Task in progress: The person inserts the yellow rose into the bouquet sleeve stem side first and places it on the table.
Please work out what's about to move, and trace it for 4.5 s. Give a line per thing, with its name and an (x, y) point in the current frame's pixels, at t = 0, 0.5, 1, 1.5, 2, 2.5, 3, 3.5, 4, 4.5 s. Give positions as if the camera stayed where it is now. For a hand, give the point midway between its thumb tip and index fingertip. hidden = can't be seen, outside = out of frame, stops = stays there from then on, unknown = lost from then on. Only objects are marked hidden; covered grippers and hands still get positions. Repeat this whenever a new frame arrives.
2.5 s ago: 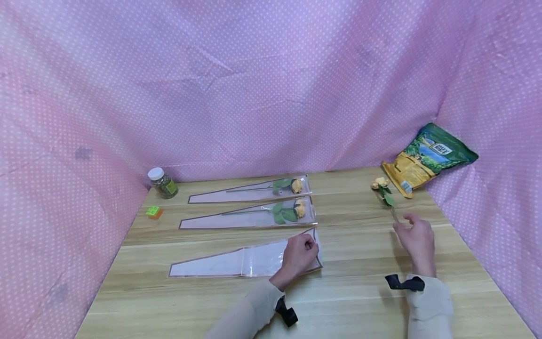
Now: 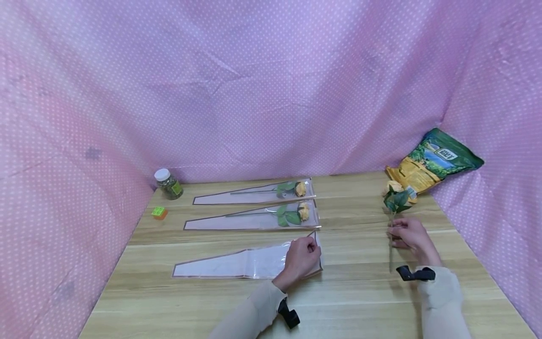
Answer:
yellow rose: (395, 212) (404, 216) (407, 220) (411, 221) (415, 223) (410, 227) (400, 228) (384, 224) (377, 224) (366, 230)
right hand: (389, 230) (390, 228) (394, 228) (399, 229) (403, 228) (396, 230) (384, 231) (368, 228) (361, 229) (349, 237)

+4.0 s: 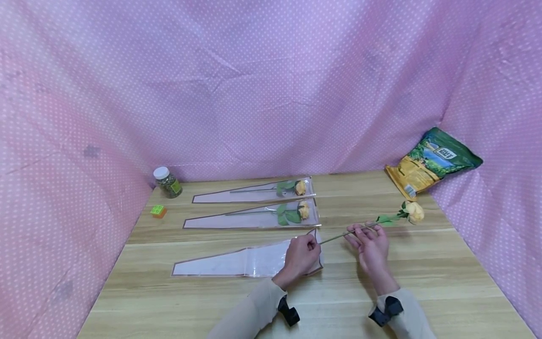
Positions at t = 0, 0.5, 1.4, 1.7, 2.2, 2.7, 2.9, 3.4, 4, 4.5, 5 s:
yellow rose: (378, 223) (366, 229) (350, 235) (349, 235) (348, 235) (346, 236) (343, 237) (336, 240) (329, 242) (325, 243) (325, 242)
right hand: (361, 228) (349, 236) (339, 238) (339, 237) (345, 236) (350, 234) (348, 235) (343, 238) (332, 242) (326, 242) (326, 243)

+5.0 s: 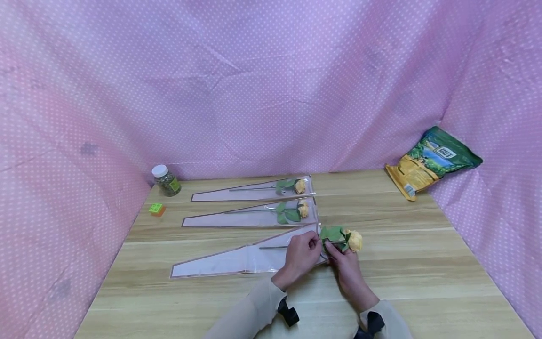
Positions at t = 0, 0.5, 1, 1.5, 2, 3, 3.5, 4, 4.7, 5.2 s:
yellow rose: (324, 241) (323, 240) (324, 240) (323, 239) (324, 238) (323, 235) (324, 235) (312, 241) stops
left hand: (319, 247) (319, 246) (319, 246) (320, 246) (320, 246) (321, 247) (319, 242) (291, 218) (292, 246) (289, 249)
right hand: (326, 242) (335, 239) (339, 237) (334, 239) (333, 239) (325, 241) (327, 239) stops

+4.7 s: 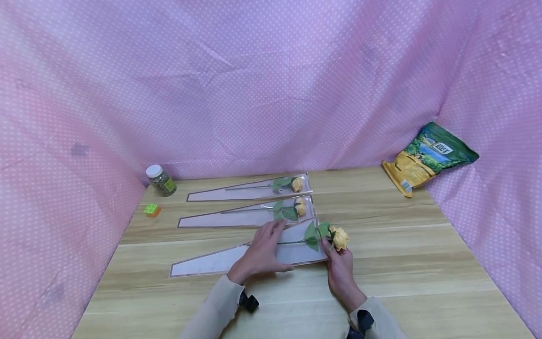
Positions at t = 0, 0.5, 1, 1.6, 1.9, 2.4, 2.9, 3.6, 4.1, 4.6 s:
yellow rose: (310, 240) (310, 240) (309, 241) (307, 238) (306, 237) (304, 236) (301, 237) (296, 239) (293, 240) (289, 241)
right hand: (326, 238) (326, 237) (325, 237) (325, 237) (333, 233) (334, 230) (332, 233) (327, 235) (323, 238) (320, 241)

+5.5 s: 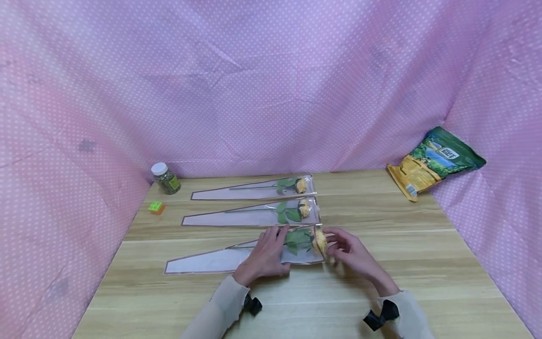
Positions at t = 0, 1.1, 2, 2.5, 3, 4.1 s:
clear bouquet sleeve: (249, 257) (250, 256) (249, 252) (251, 248) (252, 247) (253, 243)
right hand: (325, 242) (319, 246) (314, 248) (315, 246) (324, 235) (322, 247)

